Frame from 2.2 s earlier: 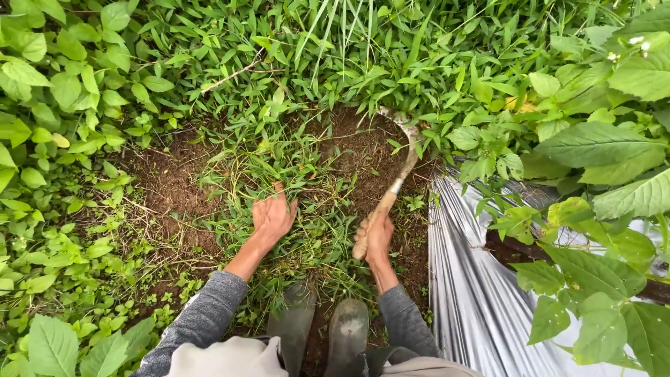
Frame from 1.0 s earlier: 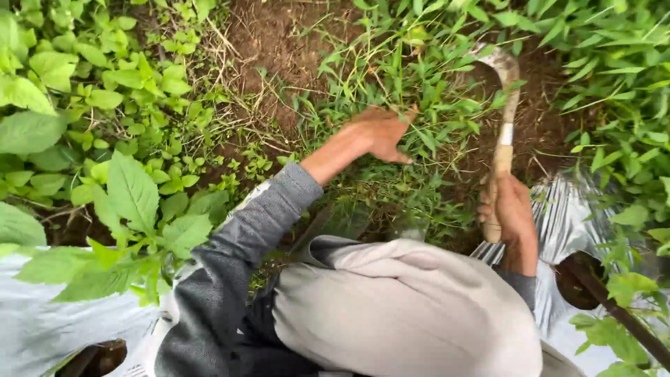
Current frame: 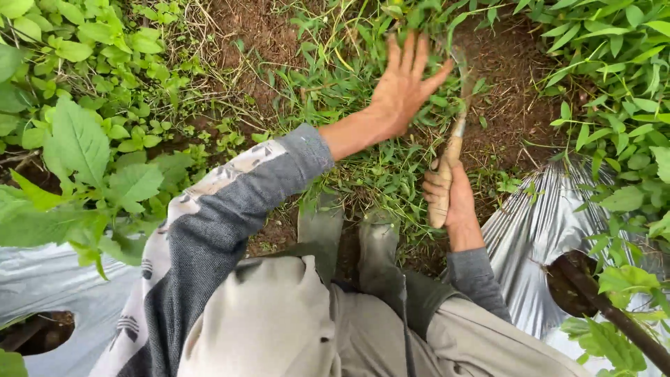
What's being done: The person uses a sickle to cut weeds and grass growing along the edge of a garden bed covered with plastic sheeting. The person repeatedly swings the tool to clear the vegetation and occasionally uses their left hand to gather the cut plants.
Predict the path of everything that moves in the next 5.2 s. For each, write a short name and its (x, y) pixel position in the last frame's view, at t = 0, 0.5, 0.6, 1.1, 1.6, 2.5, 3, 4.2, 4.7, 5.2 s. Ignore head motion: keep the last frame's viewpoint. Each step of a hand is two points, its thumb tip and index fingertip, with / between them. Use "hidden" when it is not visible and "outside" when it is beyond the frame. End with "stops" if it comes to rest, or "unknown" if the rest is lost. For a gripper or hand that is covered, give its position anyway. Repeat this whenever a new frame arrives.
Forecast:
sickle with wooden handle: (459, 128) (477, 127) (495, 119) (482, 108) (462, 105) (473, 105) (513, 103) (480, 101) (488, 83) (490, 75)
pile of cut grass and weeds: (372, 115) (357, 122) stops
left hand: (408, 113)/(454, 60) (370, 138)/(379, 87) (370, 141)/(379, 90) (374, 139)/(380, 90) (373, 140)/(379, 91) (373, 140)/(378, 94) (377, 142)/(381, 94) (375, 141)/(379, 100) stops
right hand: (448, 155)/(439, 166) (463, 156)/(437, 163) (475, 149)/(448, 155) (461, 136)/(438, 148) (448, 134)/(422, 146) (458, 133)/(429, 143) (487, 126)/(458, 130) (458, 130)/(435, 139) (469, 113)/(440, 123) (472, 102)/(446, 113)

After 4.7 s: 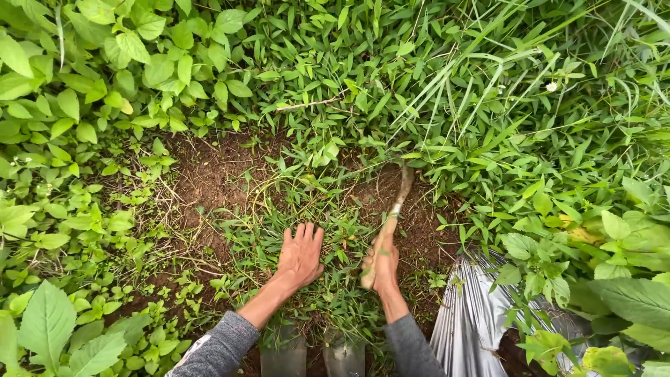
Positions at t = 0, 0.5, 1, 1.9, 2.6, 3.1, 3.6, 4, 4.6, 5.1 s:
sickle with wooden handle: (396, 209) (396, 203) (386, 209) (387, 202) (364, 228) (372, 214) (369, 209) (365, 209) (361, 191) (371, 199)
left hand: (322, 271)/(318, 237) (321, 270)/(318, 235) (321, 271)/(319, 236) (321, 272)/(318, 235) (324, 273)/(318, 236) (324, 275)/(318, 239) (313, 260)/(318, 240) (313, 256)/(317, 239) (312, 252)/(319, 238) (344, 274)/(352, 220)
right hand: (390, 232)/(371, 243) (390, 223)/(375, 234) (382, 231)/(367, 244) (384, 221)/(371, 234) (365, 255)/(354, 272) (369, 238)/(361, 251) (368, 237)/(359, 244) (369, 232)/(359, 246) (363, 209)/(355, 226) (375, 225)/(368, 235)

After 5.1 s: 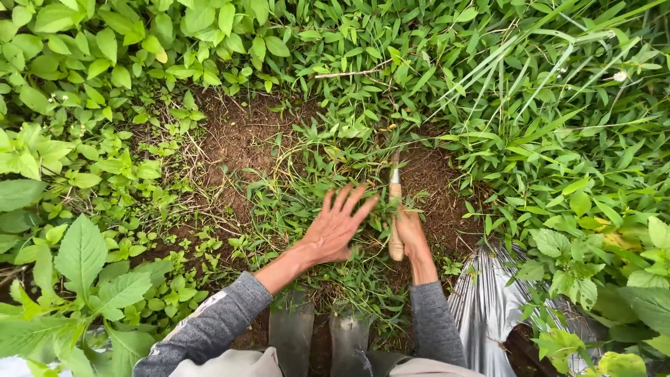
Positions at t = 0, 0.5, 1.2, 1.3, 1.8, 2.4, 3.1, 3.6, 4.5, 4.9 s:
sickle with wooden handle: (395, 177) (396, 159) (372, 203) (380, 213) (375, 213) (421, 213) (382, 213) (381, 197) (371, 178) (375, 173)
pile of cut grass and weeds: (325, 230) (324, 235) (317, 234) (317, 236) (321, 226) (328, 230) (312, 236) (308, 230) stops
left hand: (361, 248)/(377, 195) (341, 236)/(356, 227) (347, 255)/(357, 228) (347, 254)/(354, 226) (355, 233)/(364, 188) (352, 226)/(351, 178) (340, 234)/(340, 205) (339, 236)/(341, 204) (335, 238)/(343, 203) (342, 252)/(335, 201)
right hand: (396, 204)/(387, 214) (393, 175)/(386, 179) (371, 225)/(363, 238) (380, 233)/(373, 247) (373, 236)/(366, 245) (406, 232)/(393, 239) (380, 232)/(369, 244) (378, 214)/(369, 225) (368, 198)/(360, 207) (372, 190)/(361, 198)

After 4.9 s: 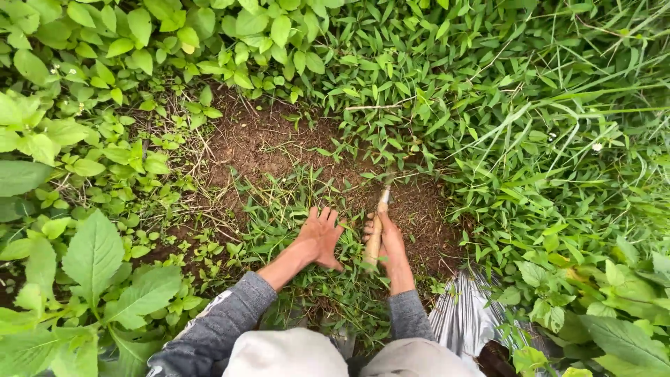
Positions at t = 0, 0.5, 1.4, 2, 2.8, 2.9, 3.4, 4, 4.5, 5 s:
sickle with wooden handle: (384, 197) (398, 190) (393, 191) (407, 199) (405, 192) (405, 185) (396, 177) (383, 189) (378, 194) (387, 202)
right hand: (379, 211)/(368, 218) (394, 201)/(380, 206) (388, 202)/(374, 209) (399, 209)/(384, 213) (394, 202)/(380, 207) (398, 192)/(385, 197) (390, 186)/(376, 194) (378, 201)/(366, 211) (376, 206)/(363, 219) (384, 215)/(373, 226)

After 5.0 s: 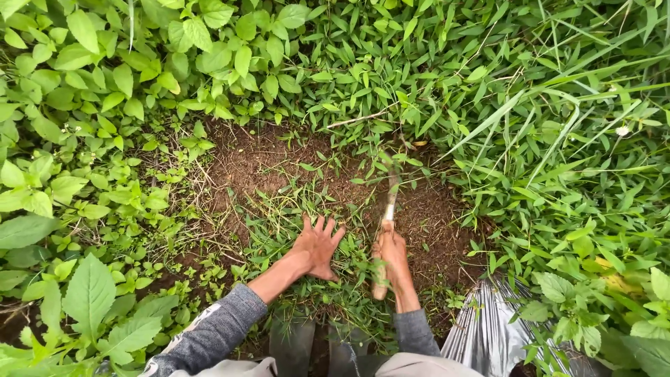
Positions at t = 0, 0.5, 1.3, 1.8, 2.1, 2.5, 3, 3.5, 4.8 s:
sickle with wooden handle: (389, 213) (391, 213) (379, 192) (369, 181) (374, 173) (389, 206) (379, 196) (400, 205) (419, 178)
right hand: (387, 227)/(377, 239) (387, 231)/(377, 238) (378, 203)/(368, 218) (366, 190)/(356, 203) (377, 199)/(364, 215) (389, 237)/(373, 249) (377, 227)/(364, 241) (389, 239)/(378, 251) (402, 210)/(388, 221)

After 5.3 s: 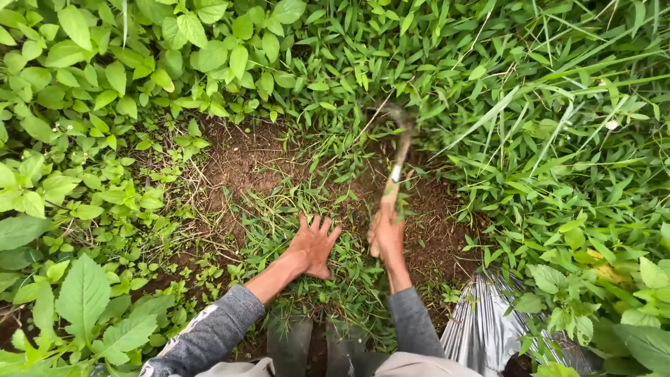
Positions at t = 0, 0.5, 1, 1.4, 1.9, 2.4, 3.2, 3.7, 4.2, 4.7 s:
sickle with wooden handle: (396, 174) (379, 164) (370, 164) (379, 174) (360, 189) (371, 205) (391, 208) (374, 215) (383, 206) (390, 180)
left hand: (336, 281)/(339, 229) (336, 281)/(338, 229) (337, 282)/(336, 230) (339, 280)/(337, 230) (336, 279)/(337, 229) (340, 280)/(338, 226) (336, 168)/(341, 149) (306, 160)/(312, 158) (304, 160)/(309, 160) (300, 163)/(309, 159)
right hand: (386, 204)/(379, 206) (374, 193)/(362, 214) (369, 193)/(358, 212) (373, 206)/(360, 222) (359, 223)/(354, 244) (366, 240)/(363, 260) (382, 240)/(378, 253) (373, 247)/(365, 260) (377, 234)/(367, 249) (379, 208)/(368, 222)

